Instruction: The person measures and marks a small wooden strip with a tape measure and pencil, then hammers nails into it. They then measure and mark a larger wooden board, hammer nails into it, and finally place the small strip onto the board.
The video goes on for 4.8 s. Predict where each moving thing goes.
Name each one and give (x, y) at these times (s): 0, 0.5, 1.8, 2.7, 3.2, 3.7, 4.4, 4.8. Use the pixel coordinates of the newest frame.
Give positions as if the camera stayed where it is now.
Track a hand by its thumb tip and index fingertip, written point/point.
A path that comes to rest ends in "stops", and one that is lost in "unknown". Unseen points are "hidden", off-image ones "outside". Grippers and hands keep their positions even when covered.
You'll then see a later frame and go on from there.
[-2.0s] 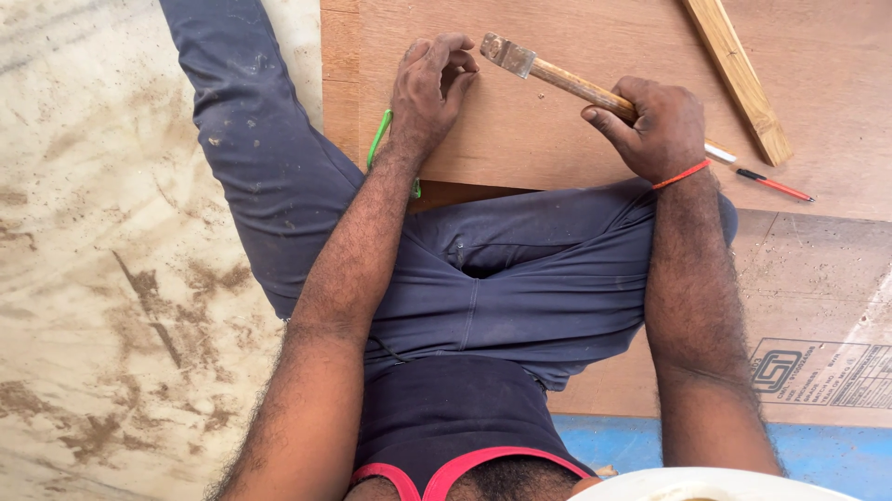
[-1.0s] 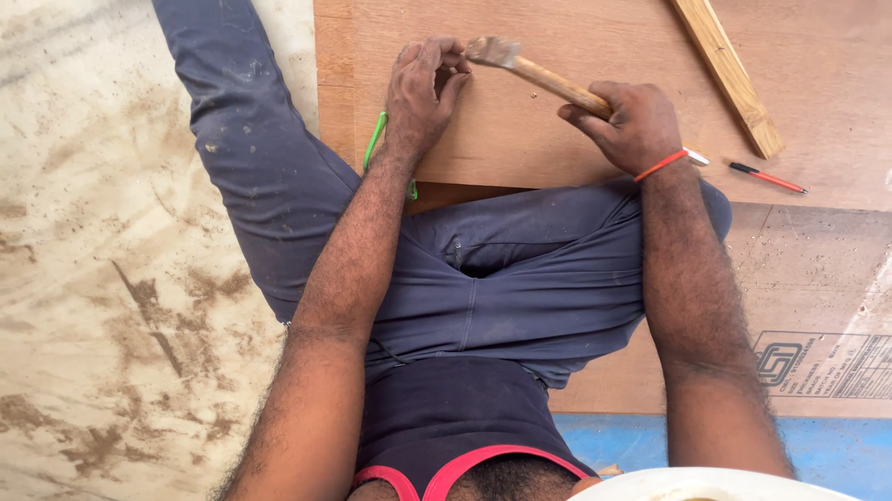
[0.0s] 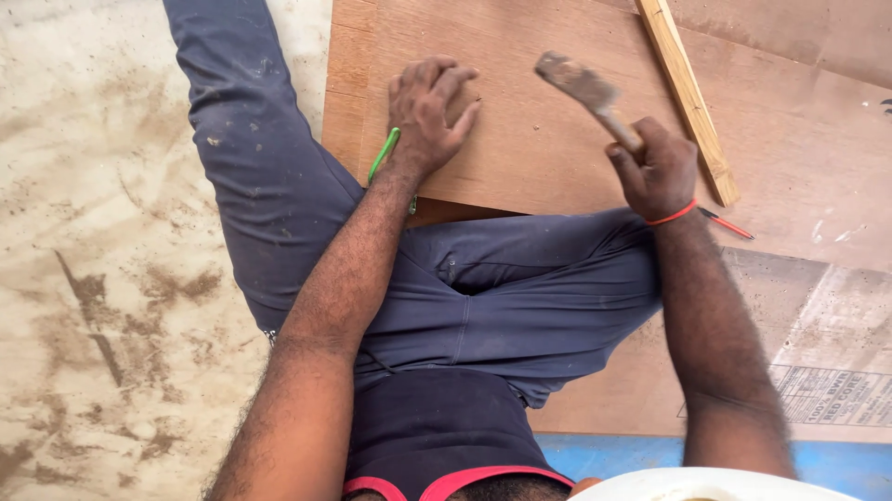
wooden-handled hammer: (613, 122) (567, 137) (670, 130) (734, 132) (776, 183) (714, 212) stops
small wooden strip: (686, 90) (686, 90) (686, 90) (686, 90) (686, 90) (660, 68) (449, 81) (435, 79)
left hand: (455, 94)/(457, 62) (430, 97)/(445, 65) (485, 106)/(479, 101) (500, 165)/(506, 161) (450, 227)/(462, 220) (446, 204)/(453, 197) (365, 54)/(330, 21) (350, 37)/(308, 6)
right hand: (606, 142)/(623, 139) (563, 150)/(583, 149) (596, 132)/(620, 142) (672, 145)/(708, 144) (759, 196)/(778, 190) (673, 137)/(692, 110) (491, 120)/(497, 96) (477, 118)/(481, 91)

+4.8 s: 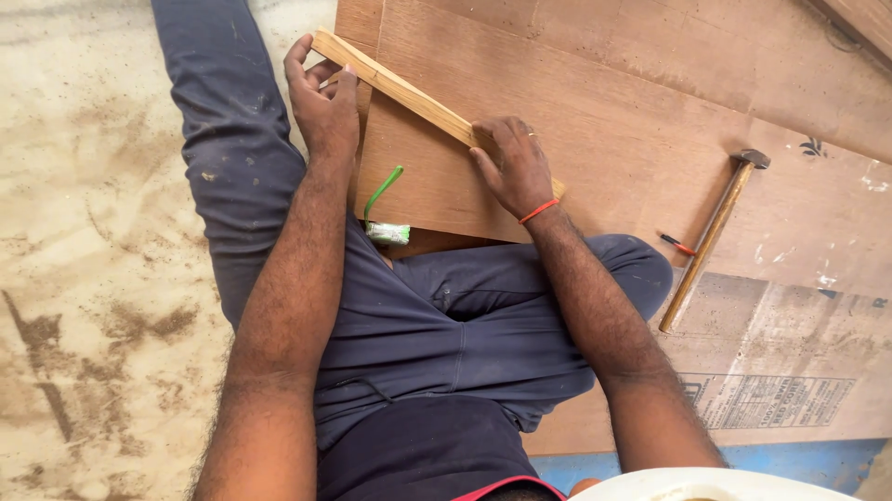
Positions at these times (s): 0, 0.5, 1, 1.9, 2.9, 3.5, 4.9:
short thin pencil: (328, 82) (334, 78) (326, 87) (328, 80) (331, 78) (324, 81) (308, 58)
left hand: (351, 71)/(308, 40) (357, 64)/(326, 35) (349, 73)/(315, 45) (348, 72)/(317, 50) (351, 70)/(330, 62) (345, 74)/(321, 65) (339, 42)/(316, 22)
right hand: (477, 151)/(481, 126) (487, 146)/(491, 122) (480, 156)/(483, 131) (475, 161)/(478, 135) (477, 159)/(480, 139) stops

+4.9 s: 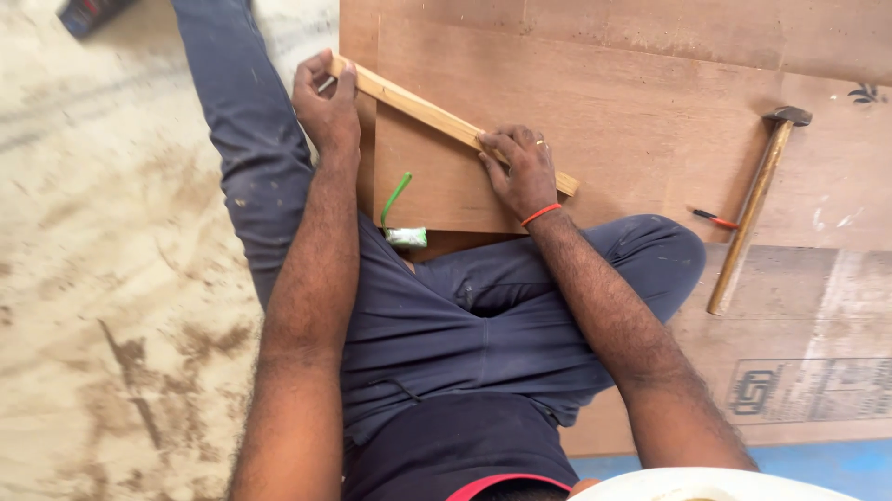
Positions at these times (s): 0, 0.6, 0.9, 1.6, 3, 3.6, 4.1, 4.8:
small wooden strip: (450, 125) (455, 128) (461, 132) (472, 121) (469, 99) (496, 98) (456, 125) (453, 122)
left hand: (349, 66)/(328, 53) (344, 62)/(330, 53) (349, 42)/(340, 36) outside outside outside (363, 37)/(352, 21) (363, 39)/(351, 24)
right hand: (483, 156)/(484, 140) (482, 157)/(485, 143) (483, 160)/(487, 144) (481, 162)/(492, 147) (467, 160)/(484, 130) (511, 158)/(528, 123) (481, 167)/(485, 133) (479, 163)/(477, 139)

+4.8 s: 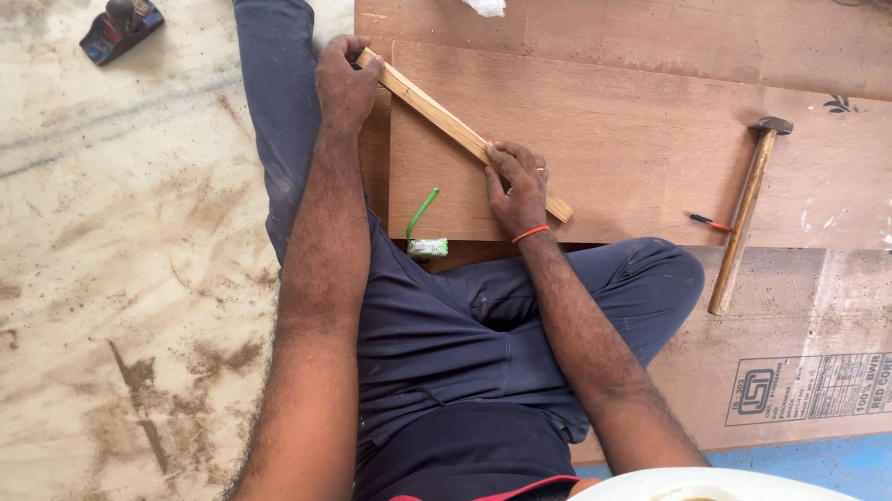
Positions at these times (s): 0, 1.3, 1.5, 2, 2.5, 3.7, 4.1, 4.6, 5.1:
wooden-handled hammer: (744, 213) (759, 154) (672, 154) (578, 177) (578, 177) (628, 163) (620, 164) stops
left hand: (379, 62)/(367, 48) (467, 169)/(475, 127) (460, 167)/(470, 125) (460, 169)/(471, 127) (458, 166)/(470, 126) (441, 137)/(444, 105) (367, 48)/(355, 36) (366, 54)/(359, 45) (359, 55)/(354, 48)
right hand: (488, 173)/(487, 150) (743, 179)/(756, 182) (678, 162)/(682, 164) (576, 188)/(590, 188) (572, 185)/(589, 186) (610, 166)/(630, 156) (493, 180)/(501, 144) (490, 170)/(496, 141) (490, 172)/(493, 141)

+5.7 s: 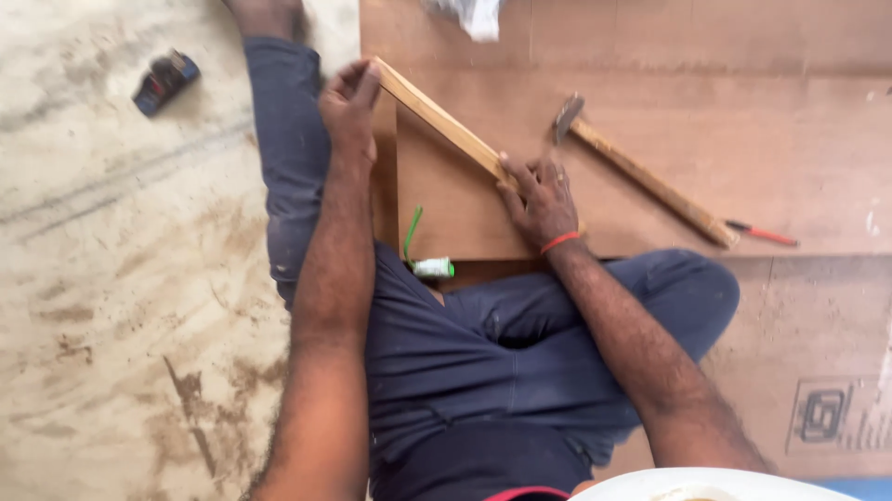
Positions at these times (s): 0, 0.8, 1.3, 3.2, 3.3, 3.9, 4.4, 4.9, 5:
small wooden strip: (477, 149) (468, 147) (463, 148) (469, 136) (463, 137) (488, 137) (484, 138) (467, 147) (463, 151)
left hand: (374, 65)/(369, 55) (368, 77)/(364, 70) (365, 82)/(359, 74) unknown
right hand: (503, 185)/(506, 151) (497, 186)/(498, 155) (492, 188)/(493, 157) (483, 187)/(490, 154) (481, 187)/(486, 154) (473, 193)/(492, 160) (490, 196)/(505, 161) (486, 193)/(487, 159) (485, 193)/(483, 159)

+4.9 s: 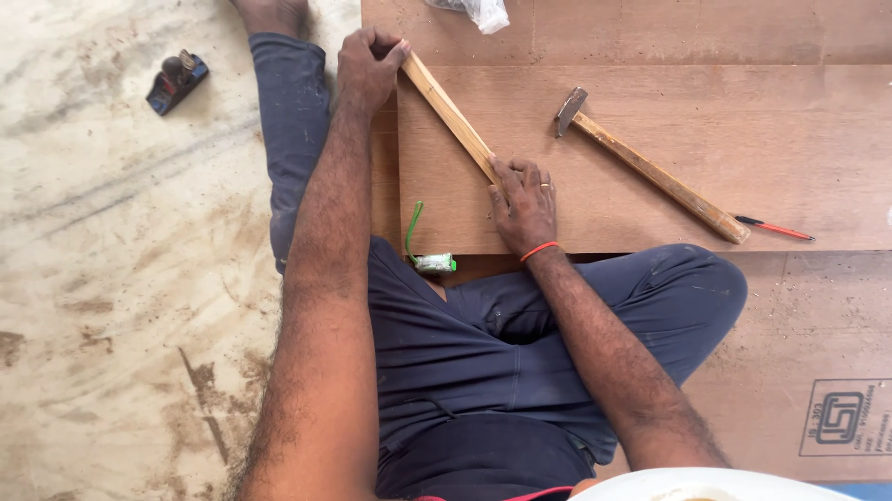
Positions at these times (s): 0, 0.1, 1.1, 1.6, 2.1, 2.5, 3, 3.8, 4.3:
small wooden strip: (474, 145) (470, 149) (458, 169) (457, 174) (475, 168) (493, 144) (503, 137) (452, 155) (437, 172)
left hand: (406, 45)/(397, 46) (392, 54)/(384, 55) (328, 138)/(322, 140) (319, 152)/(313, 156) (384, 60)/(376, 55) (487, 18)/(484, 12) (499, 15)/(487, 9) (370, 86)/(361, 86) (331, 132)/(324, 138)
right hand: (492, 191)/(493, 156) (491, 191)/(490, 156) (475, 190)/(463, 164) (475, 197)/(457, 172) (482, 202)/(485, 174) (484, 197)/(506, 163) (498, 192)/(517, 157) (478, 193)/(476, 168) (459, 194)/(452, 172)

